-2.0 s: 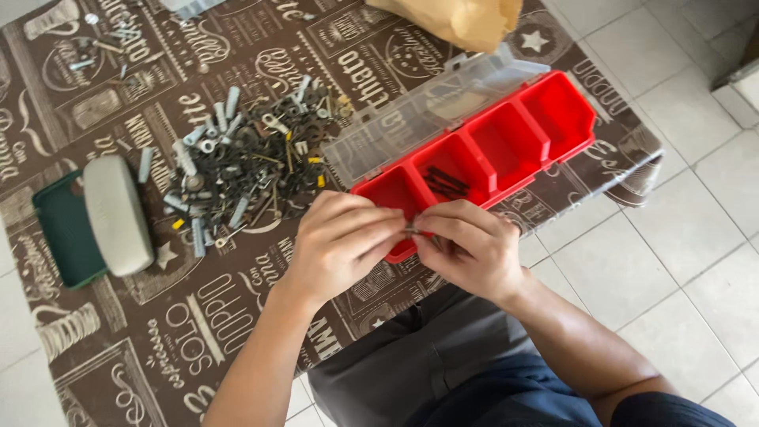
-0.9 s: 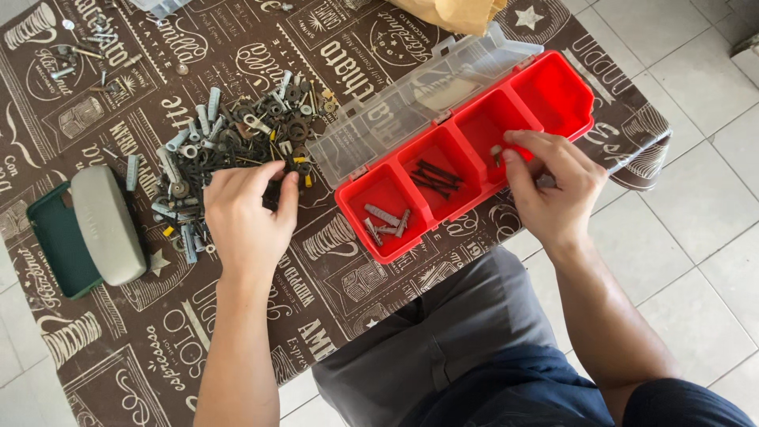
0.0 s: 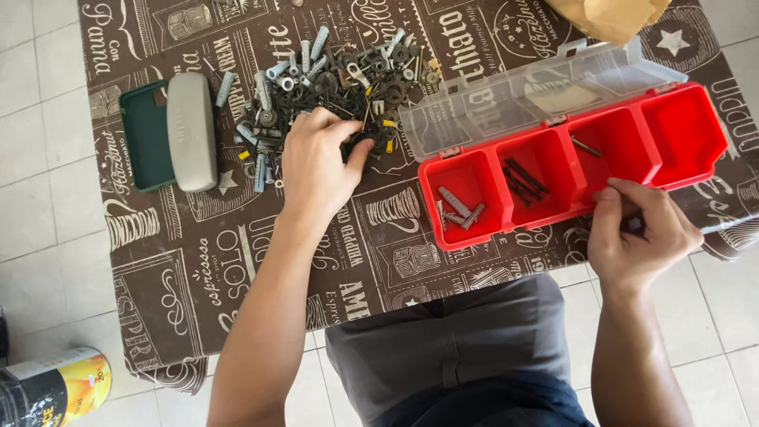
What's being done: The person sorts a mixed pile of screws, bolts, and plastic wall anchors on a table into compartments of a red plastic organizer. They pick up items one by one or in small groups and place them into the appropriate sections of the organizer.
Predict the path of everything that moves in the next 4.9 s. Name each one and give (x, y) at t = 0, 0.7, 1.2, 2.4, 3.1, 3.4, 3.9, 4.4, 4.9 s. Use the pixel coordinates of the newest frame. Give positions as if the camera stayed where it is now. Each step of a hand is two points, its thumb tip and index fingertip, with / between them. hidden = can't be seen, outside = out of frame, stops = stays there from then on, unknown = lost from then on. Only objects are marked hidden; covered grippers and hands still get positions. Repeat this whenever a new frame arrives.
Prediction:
black screw: hidden (399, 126) (492, 217) hidden hidden hidden hidden hidden hidden
black screw: hidden hidden hidden (414, 126) (414, 126) (414, 126) (409, 117) (543, 167) hidden
left hand: (370, 141)/(359, 121) (383, 127)/(391, 124) (483, 228)/(490, 225) (397, 133)/(398, 133) (388, 135)/(387, 125) (393, 137)/(398, 126) (360, 114)/(355, 117) (395, 141)/(391, 124) (385, 133)/(384, 129)
right hand: (615, 193)/(611, 185) (614, 188)/(611, 180) (497, 229)/(496, 223) (537, 180)/(553, 170) (474, 101)/(462, 101) (441, 117)/(440, 104) (425, 116)/(432, 110) (552, 165)/(554, 164) (543, 197)/(542, 193)

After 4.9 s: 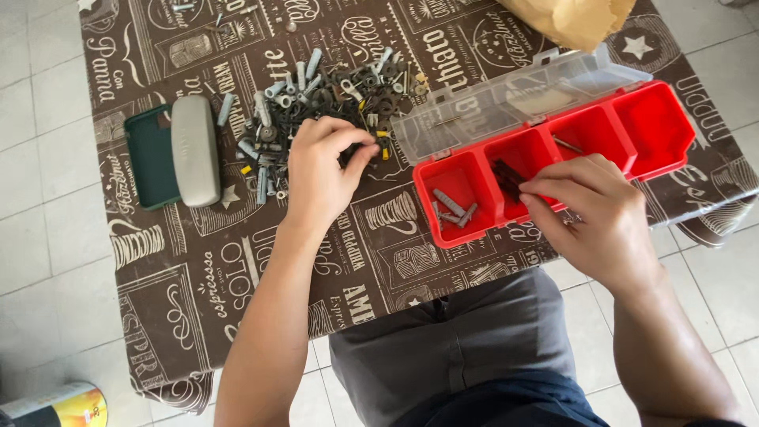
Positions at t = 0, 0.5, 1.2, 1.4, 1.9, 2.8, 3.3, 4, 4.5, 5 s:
black screw: (376, 145) (452, 207) hidden hidden hidden hidden hidden hidden hidden hidden
brass screw: hidden hidden hidden hidden hidden hidden hidden (459, 213) (485, 122) (450, 116)
left hand: (376, 144)/(374, 140) (440, 210)/(439, 203) (350, 136)/(349, 128) (354, 137)/(348, 126) (362, 129)/(361, 132) (366, 124)/(367, 127) (369, 127)/(373, 128) (452, 213)/(466, 214) (374, 140)/(371, 141) (361, 136)/(362, 125)
right hand: (525, 193)/(523, 189) (457, 225)/(466, 197) (536, 170)/(535, 165) (538, 172)/(535, 169) (541, 172)/(539, 169) (528, 193)/(534, 185) (527, 197)/(529, 189) (464, 212)/(459, 204) (496, 126)/(498, 125) (459, 119)/(455, 105)

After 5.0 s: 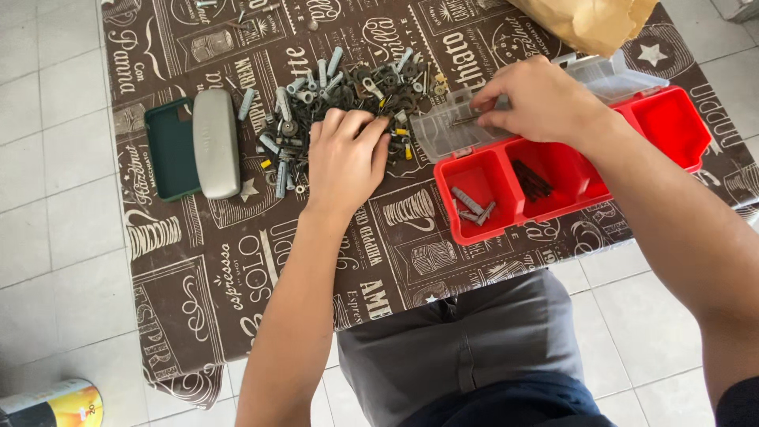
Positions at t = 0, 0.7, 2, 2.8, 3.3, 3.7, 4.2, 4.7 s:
small yellow plastic piece: (401, 132) (406, 125) (661, 145) hidden hidden hidden hidden hidden
small yellow plastic piece: (408, 152) (408, 152) hidden hidden hidden hidden (540, 193) (659, 149)
silver ring terminal: hidden hidden hidden hidden (481, 187) (508, 205) (493, 203) hidden
left hand: (384, 134)/(386, 123) (402, 127)/(397, 131) (397, 146)/(398, 141) (400, 142)/(400, 140) (480, 195)/(475, 191) (500, 212)/(506, 214) (490, 211)/(491, 192) (427, 140)/(413, 126)
right hand: (480, 120)/(476, 106) (450, 145)/(446, 119) (686, 160)/(689, 151) (643, 182)/(643, 183) (514, 207)/(518, 184) (530, 204)/(523, 202) (560, 199)/(559, 191) (687, 161)/(687, 157)

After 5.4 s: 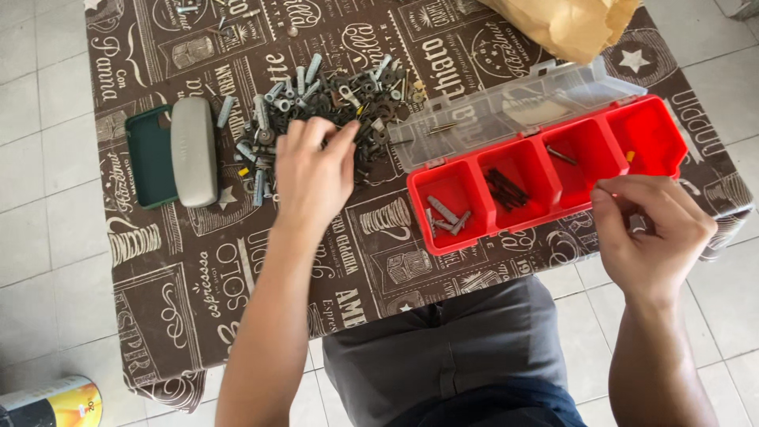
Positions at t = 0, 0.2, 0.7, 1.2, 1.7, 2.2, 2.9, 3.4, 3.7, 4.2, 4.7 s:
black screw: hidden hidden hidden (464, 219) (480, 194) (513, 184) hidden hidden hidden hidden hidden
left hand: (351, 145)/(356, 122) (348, 147)/(368, 117) (339, 149)/(355, 135) (455, 214)/(462, 214) (431, 190)/(440, 190) (337, 138)/(335, 128) (326, 137)/(321, 129) (352, 154)/(367, 135) (337, 156)/(351, 147) (464, 219)/(472, 219) (450, 204)/(454, 186)
right hand: (603, 185)/(602, 185) (589, 182)/(587, 183) (583, 187)/(578, 194) (475, 233)/(475, 216) (505, 199)/(510, 193) (517, 193)/(520, 183) (540, 230)/(510, 205) (533, 224)/(508, 209) (520, 224)/(506, 213) (486, 230)/(486, 209) (494, 207)/(493, 204)

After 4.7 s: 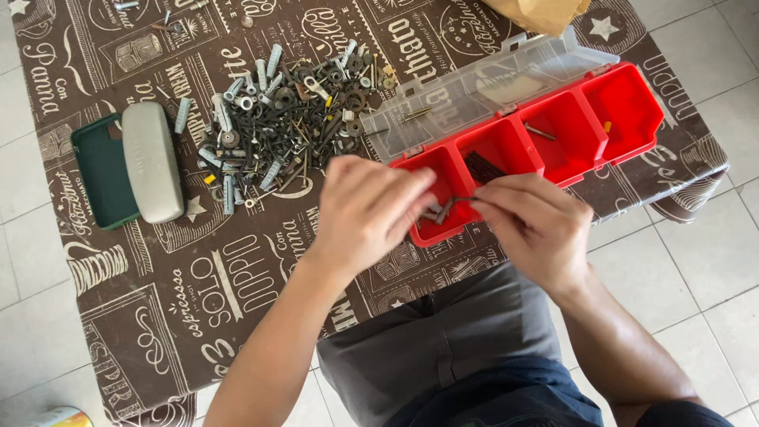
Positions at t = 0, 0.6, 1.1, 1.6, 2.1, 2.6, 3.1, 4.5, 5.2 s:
black screw: (376, 132) (376, 132) (378, 132) (418, 186) (449, 205) (491, 177) hidden hidden hidden
thin metal screw: hidden hidden hidden hidden hidden hidden hidden (345, 139) (406, 130)
left hand: (430, 196)/(433, 177) (354, 141)/(353, 138) (355, 150)/(362, 127) (412, 174)/(410, 182) (440, 217)/(425, 199) (345, 144)/(342, 153) (334, 152)/(327, 144) (346, 144)/(353, 148) (339, 133)/(341, 117)
right hand: (475, 195)/(474, 193) (507, 177)/(510, 166) (517, 175)/(514, 175) (490, 196)/(491, 176) (455, 202)/(453, 194) (497, 186)/(498, 176) (516, 179)/(515, 171) (492, 181)/(489, 173) (411, 126)/(408, 132)

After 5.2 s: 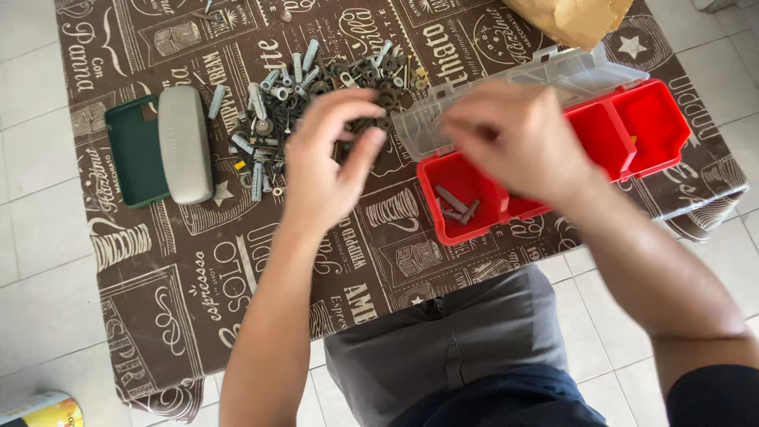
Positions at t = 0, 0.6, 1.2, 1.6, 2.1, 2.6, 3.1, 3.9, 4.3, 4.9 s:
thin metal screw: (444, 126) (478, 101) (473, 106) (473, 106) (473, 106) hidden hidden hidden hidden hidden
black screw: hidden hidden hidden hidden hidden (404, 160) (473, 207) (525, 185) (512, 212) (516, 173)
left hand: (379, 124)/(381, 110) (348, 167)/(349, 152) (362, 192)/(354, 150) (369, 180)/(360, 134) (355, 163)/(353, 167) (404, 161)/(404, 160) (454, 220)/(455, 196) (364, 171)/(355, 145) (363, 187)/(354, 150) (371, 185)/(353, 150)
right hand: (448, 122)/(444, 128) (499, 94)/(490, 89) (453, 164)/(463, 152) (467, 199)/(471, 190) (473, 211)/(473, 203) (469, 209)/(466, 201) (486, 217)/(483, 206) (540, 190)/(536, 184) (511, 217)/(513, 204) (518, 202)/(525, 179)

